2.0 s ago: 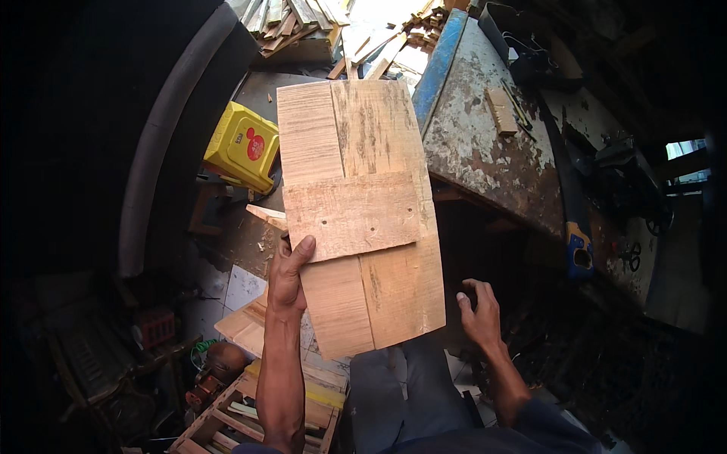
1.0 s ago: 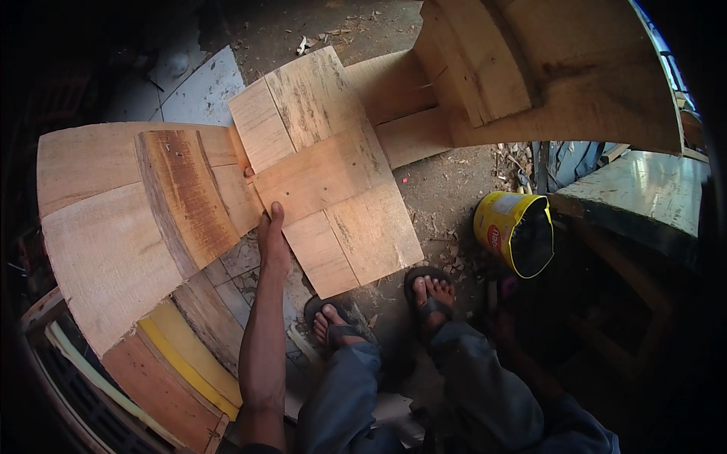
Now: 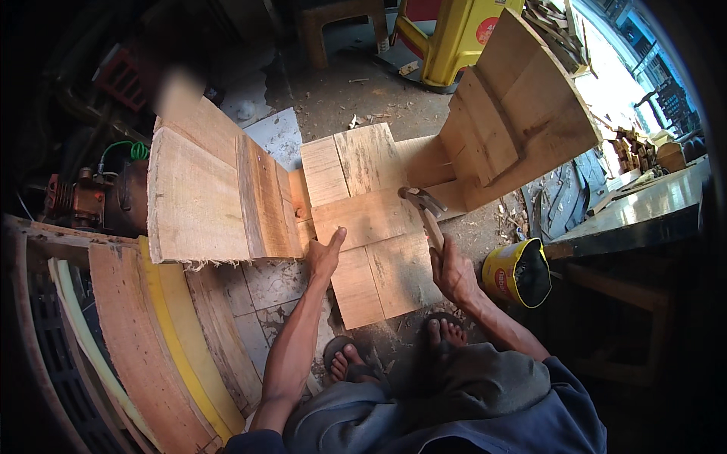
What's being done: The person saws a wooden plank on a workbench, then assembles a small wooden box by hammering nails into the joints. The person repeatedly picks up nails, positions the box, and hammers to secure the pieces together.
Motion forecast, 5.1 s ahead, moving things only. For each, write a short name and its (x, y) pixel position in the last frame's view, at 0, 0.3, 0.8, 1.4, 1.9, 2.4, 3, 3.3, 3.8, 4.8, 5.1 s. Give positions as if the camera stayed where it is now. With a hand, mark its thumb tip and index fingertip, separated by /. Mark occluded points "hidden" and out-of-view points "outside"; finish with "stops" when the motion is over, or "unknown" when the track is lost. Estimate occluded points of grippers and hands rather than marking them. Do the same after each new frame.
wooden panel with cross batten: (366, 221) (363, 224) (370, 223) outside hidden hidden (373, 74) (382, 72) (372, 57) (450, 49) (415, 53)
U-shaped wooden box frame: (411, 182) (411, 182) (411, 182) (411, 182) (411, 182) (411, 182) (411, 182) (411, 182) (411, 182) (394, 167) (390, 164)
claw hammer: (431, 222) (418, 232) (474, 279) (470, 279) (467, 288) stops
left hand: (346, 237)/(332, 246) (349, 232)/(335, 243) (361, 227)/(332, 220) unknown
right hand: (432, 261)/(440, 251) (431, 258)/(440, 248) (463, 294)/(475, 275) (454, 287)/(456, 271) (474, 278)/(471, 237) (630, 116)/(652, 58) (550, 132)/(536, 111) (547, 130)/(541, 109) (537, 121)/(532, 100) (595, 158)/(585, 124) (624, 128)/(604, 112)

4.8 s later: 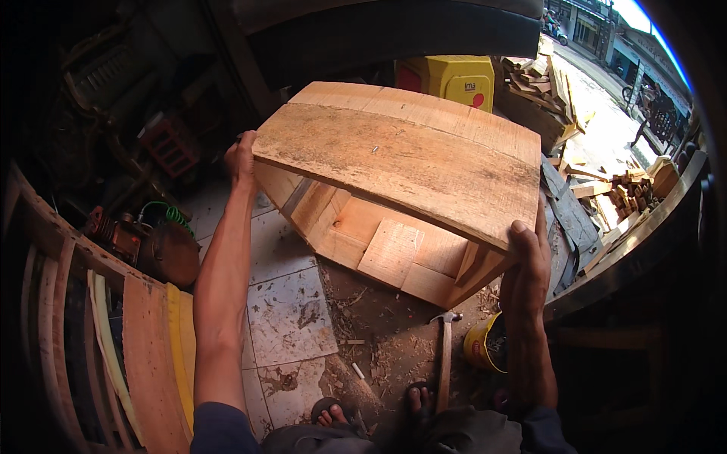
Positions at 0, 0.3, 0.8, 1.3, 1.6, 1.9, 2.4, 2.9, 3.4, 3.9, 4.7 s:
wooden panel with cross batten: (403, 153) (400, 149) (361, 181) (360, 188) (368, 191) (381, 224) (343, 177) (352, 179) (351, 181) (347, 184) (367, 185)
U-shaped wooden box frame: (386, 250) (389, 246) (392, 318) (392, 312) (381, 307) (369, 299) (385, 295) (384, 292) (378, 296) (373, 297) (383, 287)
left hand: (251, 129)/(257, 136) (259, 114)/(263, 119) (253, 97)/(259, 105) (263, 209)/(301, 201) (309, 237)/(334, 221) (309, 246)/(338, 237) (297, 228)/(321, 216) (287, 241)/(310, 226) (275, 242)/(298, 228) (266, 247)/(291, 230) (237, 291)/(254, 298)
right hand: (523, 221)/(530, 190) (568, 181)/(559, 170) (486, 201)/(513, 188) (482, 218)/(479, 202) (491, 207)/(483, 193) (480, 206)/(471, 200) (472, 197)/(460, 185) (484, 236)/(475, 190) (468, 242)/(470, 192) (466, 243)/(464, 193) (465, 364)/(466, 349)

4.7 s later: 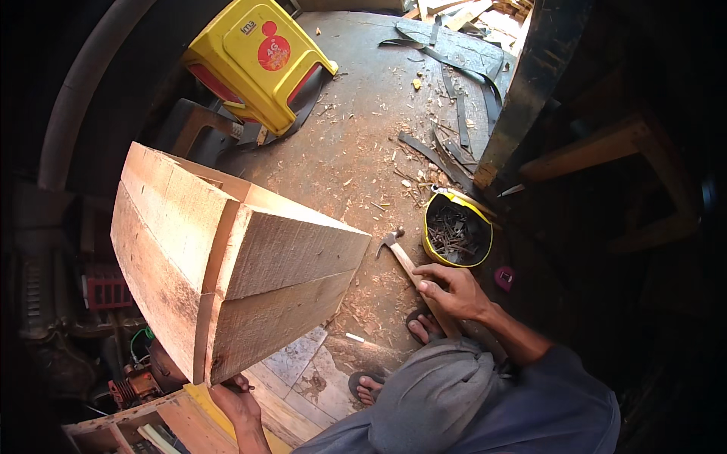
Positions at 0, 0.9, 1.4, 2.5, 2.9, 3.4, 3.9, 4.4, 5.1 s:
wooden panel with cross batten: (165, 244) (163, 234) (163, 234) (163, 234) (152, 240) (155, 236) (155, 232) (150, 230) (135, 244)
U-shaped wooden box frame: (273, 284) (276, 284) (276, 284) (276, 284) (259, 301) (259, 301) (257, 308) (255, 311) (240, 320)
claw hammer: (411, 270) (411, 270) (411, 270) (401, 270) (389, 293) (389, 293) (389, 293) (389, 293) (410, 261)
metal nail: hidden hidden hidden (130, 260) (204, 154) (217, 148) (228, 138) (218, 130) (219, 195)
left hand: (200, 368)/(216, 360) (423, 283)/(419, 280) (417, 278)/(416, 274) (148, 257)/(157, 250) (216, 134)/(214, 157) (228, 132)/(226, 157) (239, 134)/(233, 155) (220, 136)/(214, 136) (224, 210)/(232, 195)
right hand: (416, 285)/(410, 267) (446, 226)/(445, 222) (431, 228)/(433, 221) (398, 304)/(393, 266) (253, 227)/(236, 173) (259, 227)/(242, 182) (265, 228)/(250, 180) (264, 234)/(254, 177) (420, 285)/(426, 266)

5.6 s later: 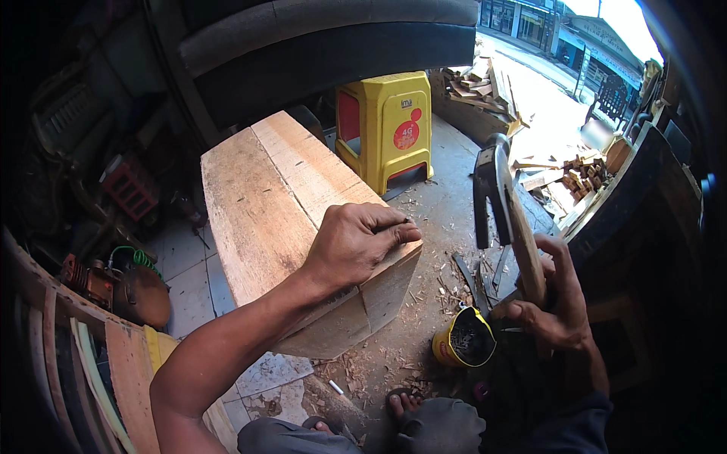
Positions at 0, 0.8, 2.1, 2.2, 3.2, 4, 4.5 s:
wooden panel with cross batten: (290, 202) (278, 214) (297, 212) (274, 246) (296, 195) (316, 206) (316, 209)
claw hammer: (517, 233) (481, 211) (484, 214) (484, 176) (542, 211) (516, 222) (510, 230)
metal nail: (407, 222) (402, 229) (412, 238) stops
left hand: (409, 230)/(412, 224) (408, 239)/(409, 230) (407, 200)/(374, 223) (403, 204)/(372, 229) (423, 209)/(380, 222) (421, 212)/(379, 222) (405, 210)/(368, 221)
right hand: (508, 305)/(512, 253) (530, 267)/(515, 205) (528, 248)/(524, 220) (556, 227)/(545, 201) (553, 257)/(549, 244) (537, 272)/(536, 251) (531, 280)/(530, 257)

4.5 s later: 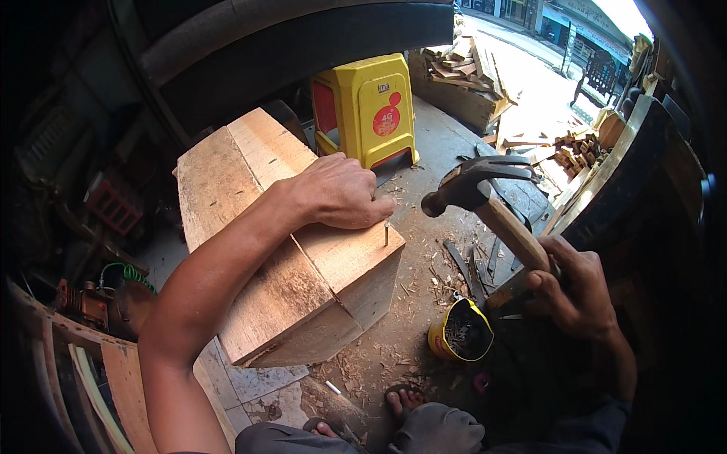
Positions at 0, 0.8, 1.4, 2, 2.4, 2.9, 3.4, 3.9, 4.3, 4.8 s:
wooden panel with cross batten: (276, 216) (281, 214) (287, 211) (277, 221) (269, 222) (298, 207) (268, 220) (303, 209) (254, 222) (280, 229)
claw hammer: (503, 224) (492, 232) (436, 215) (649, 64) hidden (437, 242) hidden (451, 269) (451, 202) (432, 356)
left hand: (384, 202)/(345, 218) (384, 199)/(347, 213) (389, 200)/(359, 211) (389, 203)/(354, 216) (397, 202)/(359, 214) (384, 204)/(362, 211) (399, 204)/(371, 214) (402, 197)/(374, 207) (376, 207)/(346, 218) (400, 204)/(361, 214)
right hand: (529, 278)/(527, 251) (524, 287)/(523, 255) (523, 263)/(535, 237) (638, 193)/(610, 177) (631, 191)/(599, 175) (511, 278)/(536, 252) (546, 270)/(566, 262) (522, 307)/(547, 274) (541, 269)/(553, 253) (429, 379)/(439, 375)

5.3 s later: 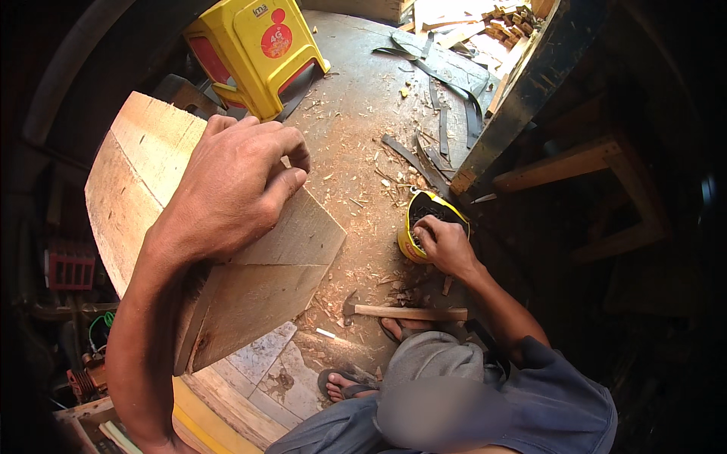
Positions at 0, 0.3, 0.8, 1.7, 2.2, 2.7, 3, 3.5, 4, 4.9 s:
wooden panel with cross batten: (153, 199) (152, 192) (150, 205) (150, 205) (150, 205) (150, 205) (150, 205) (169, 202) (152, 223) (172, 191)
claw hammer: (398, 312) (398, 312) (398, 312) (387, 305) (416, 119) outside (278, 46) (245, 161) (181, 136) (341, 59)
metal nail: hidden hidden (439, 211) (81, 299) (111, 296) (116, 300) (124, 310) (121, 345) stops
left hand: (294, 177)/(291, 169) (304, 170)/(293, 154) (335, 367)/(299, 313) (217, 197)/(216, 188) (238, 205)/(234, 194) (243, 203)/(237, 192) (236, 233)/(226, 188) (233, 97)/(234, 116) (238, 93)/(242, 110) (243, 88)/(248, 107)
right hand: (417, 237)/(417, 232) (422, 213)/(424, 215) (440, 216)/(442, 217) (395, 320)/(406, 301) (442, 220)/(432, 164) (435, 175)/(304, 52) (448, 170)/(374, 52) (446, 173)/(424, 86) (500, 104)/(542, 73) (507, 198)/(509, 95)

